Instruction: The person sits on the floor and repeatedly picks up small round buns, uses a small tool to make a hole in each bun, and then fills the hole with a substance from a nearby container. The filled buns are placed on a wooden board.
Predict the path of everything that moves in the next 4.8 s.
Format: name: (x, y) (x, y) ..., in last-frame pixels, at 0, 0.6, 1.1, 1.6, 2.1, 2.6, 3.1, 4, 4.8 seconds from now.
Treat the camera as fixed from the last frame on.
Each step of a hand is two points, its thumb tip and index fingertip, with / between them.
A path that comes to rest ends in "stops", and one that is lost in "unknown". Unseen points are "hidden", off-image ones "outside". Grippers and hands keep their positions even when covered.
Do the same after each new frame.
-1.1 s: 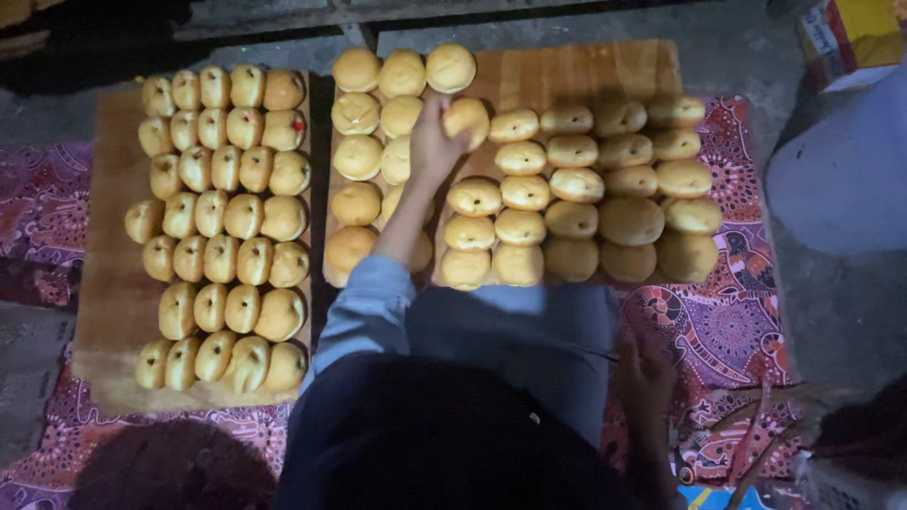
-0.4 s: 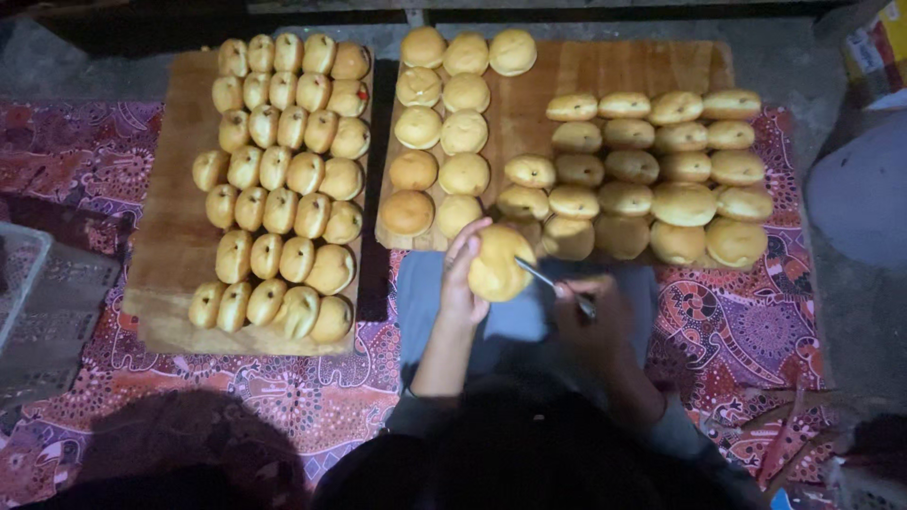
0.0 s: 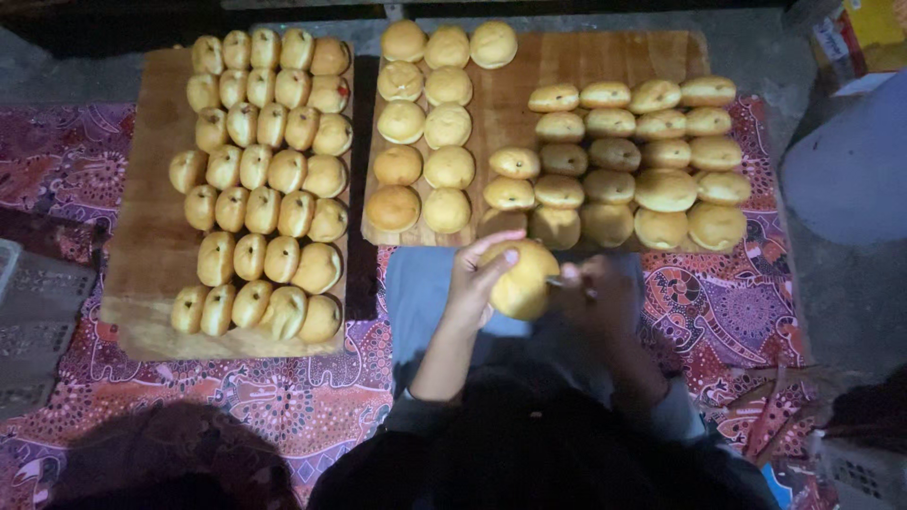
round golden bun: (523, 279) (541, 284) (539, 279) (537, 278) (529, 250) (515, 138) (515, 137) (506, 249) (497, 286)
thin metal poking tool: (567, 285) (588, 294) hidden hidden hidden hidden (575, 351) (594, 317) (561, 317)
left hand: (515, 255)/(523, 236) (532, 255)/(540, 241) (529, 249)/(536, 240) (524, 250)/(528, 244) (543, 281)/(542, 218) (504, 156)/(531, 126) (495, 147)/(528, 127) (480, 239)/(502, 220) (487, 279)/(486, 241)
right hand: (563, 270)/(577, 282) (581, 266)/(591, 278) (560, 246)/(561, 255) (552, 245)/(563, 264) (638, 236)/(638, 237) (632, 334)/(628, 342) (592, 338)/(595, 343) (607, 322)/(607, 317) (563, 324)/(578, 316)

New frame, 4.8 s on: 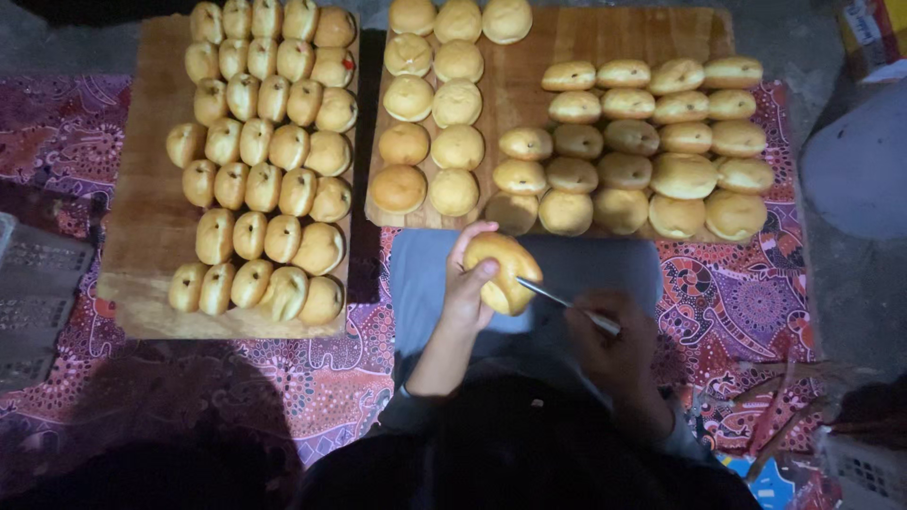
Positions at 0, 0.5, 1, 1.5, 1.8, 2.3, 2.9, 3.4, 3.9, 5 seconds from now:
round golden bun: (503, 272) (506, 277) (508, 283) (510, 284) (511, 295) (492, 282) (507, 299) (514, 269) (516, 115) (520, 107)
thin metal poking tool: (568, 305) (562, 305) (561, 305) (569, 302) (565, 308) (592, 309) (538, 314) (559, 276) hidden (591, 322)
left hand: (494, 265)/(493, 225) (506, 269)/(497, 230) (522, 283)/(507, 245) (516, 279)/(508, 237) (526, 290)/(524, 251) (492, 271)/(495, 236) (509, 288)/(519, 250) (526, 272)/(510, 227) (506, 133)/(530, 93) (509, 6)/outside
right hand: (570, 312)/(585, 304) (565, 313)/(580, 304) (558, 309)/(572, 301) (568, 306)/(580, 299) (554, 311)/(566, 302) (604, 294)/(616, 295) (538, 337)/(551, 321) (545, 255)/(554, 263) (687, 257)/(669, 268) (609, 311)/(615, 311)

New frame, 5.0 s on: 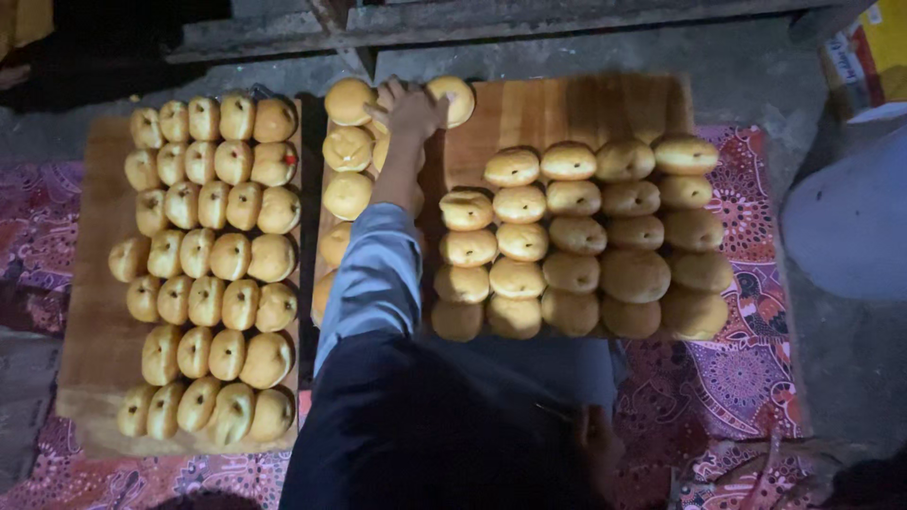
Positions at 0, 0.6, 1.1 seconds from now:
round golden bun: (449, 102) (426, 287) (422, 420)
thin metal poking tool: (561, 414) (516, 372) (466, 448)
left hand: (447, 95)/(419, 74) (389, 284)/(402, 256) (402, 445)/(415, 398)
right hand: (580, 402)/(587, 399) (539, 389)/(537, 381) (483, 437)/(493, 448)

